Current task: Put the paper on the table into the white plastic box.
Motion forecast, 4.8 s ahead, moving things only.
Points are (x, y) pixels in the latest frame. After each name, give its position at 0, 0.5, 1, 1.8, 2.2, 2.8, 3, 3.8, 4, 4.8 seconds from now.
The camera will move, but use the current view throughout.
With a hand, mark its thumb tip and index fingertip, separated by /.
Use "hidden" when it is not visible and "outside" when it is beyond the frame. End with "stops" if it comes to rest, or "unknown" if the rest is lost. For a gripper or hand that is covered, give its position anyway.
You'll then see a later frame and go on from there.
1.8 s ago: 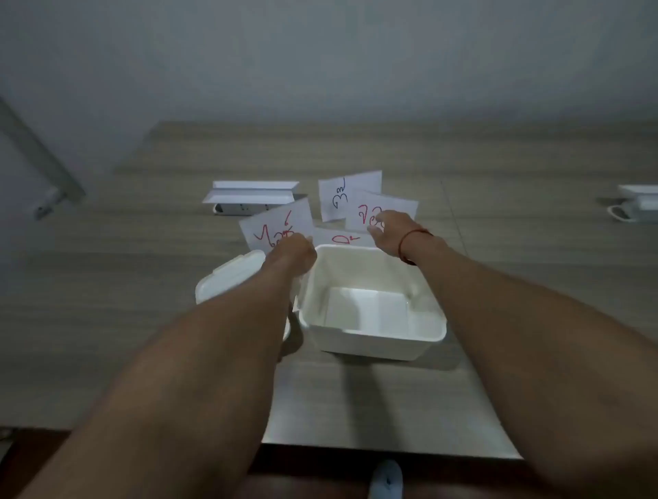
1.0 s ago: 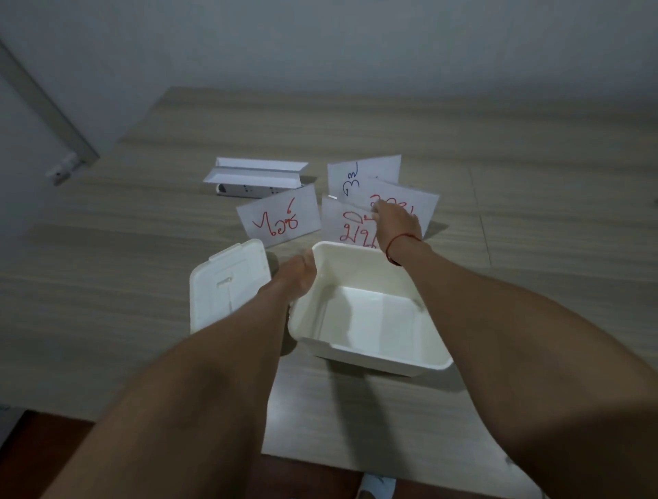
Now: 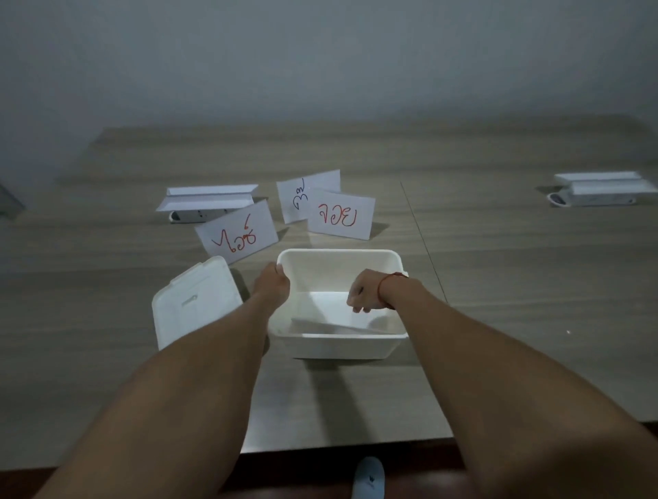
paper card with red writing ไอซ์: (237, 234) (237, 234) (242, 227) (253, 181) (308, 203) (316, 269) (311, 268) (311, 268) (311, 268) hidden
paper card with red writing จอย: (340, 215) (340, 215) (340, 215) (340, 215) (340, 215) (340, 215) (340, 215) (330, 202) (333, 189) (318, 252)
white plastic box: (338, 303) (329, 276) (321, 262) (320, 260) (318, 261) (312, 256) (310, 251) (313, 250) stops
left hand: (277, 263)/(280, 273) (269, 241)/(272, 252) (237, 206)/(231, 215) (248, 170)/(244, 168) (299, 170)/(299, 177) (295, 232)/(286, 250) (261, 218)/(265, 213) (260, 201)/(259, 210) (257, 211)/(254, 219) (260, 241)/(255, 235)
right hand: (353, 301)/(356, 309) (377, 245)/(373, 229) (372, 224)/(370, 215) (365, 220)/(376, 213) (367, 239)/(370, 236) (364, 237)/(367, 236) (362, 219)/(369, 229) (345, 195)/(347, 194) (350, 173)/(350, 174) (331, 230)/(327, 236)

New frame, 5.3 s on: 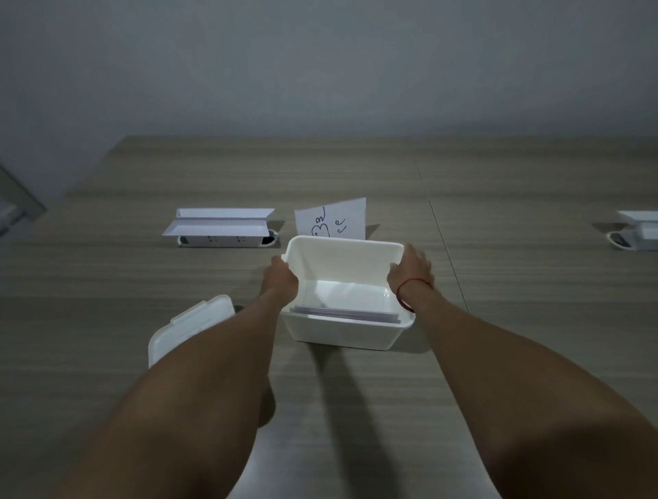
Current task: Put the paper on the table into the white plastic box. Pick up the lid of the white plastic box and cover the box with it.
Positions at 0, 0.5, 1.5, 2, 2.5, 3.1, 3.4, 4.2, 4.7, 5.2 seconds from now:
paper card with blue writing: (331, 221) (336, 206) (336, 175) (353, 264) (340, 272) stops
white plastic box: (345, 292) (348, 258) (345, 255) (349, 262) (347, 256) (343, 263) (345, 276) stops
white plastic lid with handle: (193, 331) (193, 331) (193, 331) (193, 331) (193, 331) (193, 331) (217, 367) (200, 256) (273, 211) (339, 226)
left hand: (284, 271)/(281, 264) (306, 200)/(300, 201) (313, 153)/(317, 158) (335, 250)/(337, 254) (291, 247)/(288, 232) (203, 259)/(185, 266) (142, 349)/(136, 368) (132, 257)/(124, 249) (237, 232)/(250, 224) (270, 234)/(253, 220)
right hand: (395, 264)/(403, 249) (407, 238)/(406, 216) (404, 247)/(407, 236) (415, 253)/(413, 249) (416, 243)/(415, 243) (280, 234)/(290, 230) (221, 303)/(234, 299) (220, 237)/(224, 236) unknown

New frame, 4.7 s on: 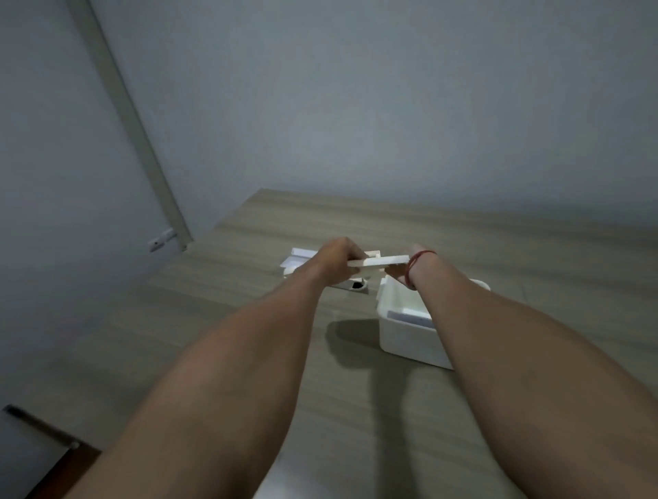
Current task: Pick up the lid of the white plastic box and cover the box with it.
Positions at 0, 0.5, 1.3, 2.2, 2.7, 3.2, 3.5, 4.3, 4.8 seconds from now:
white plastic lid with handle: (374, 261) (437, 285) (439, 296) (438, 309) (438, 311) (440, 311) (439, 310) (438, 308) (433, 305)
left hand: (357, 271)/(366, 267) (377, 278)/(363, 265) (387, 287)/(385, 278) (386, 298)/(379, 289) (396, 295)/(387, 307) (387, 292)/(381, 296) (386, 292)/(378, 288) (409, 291)/(378, 289) (400, 294)/(373, 287)

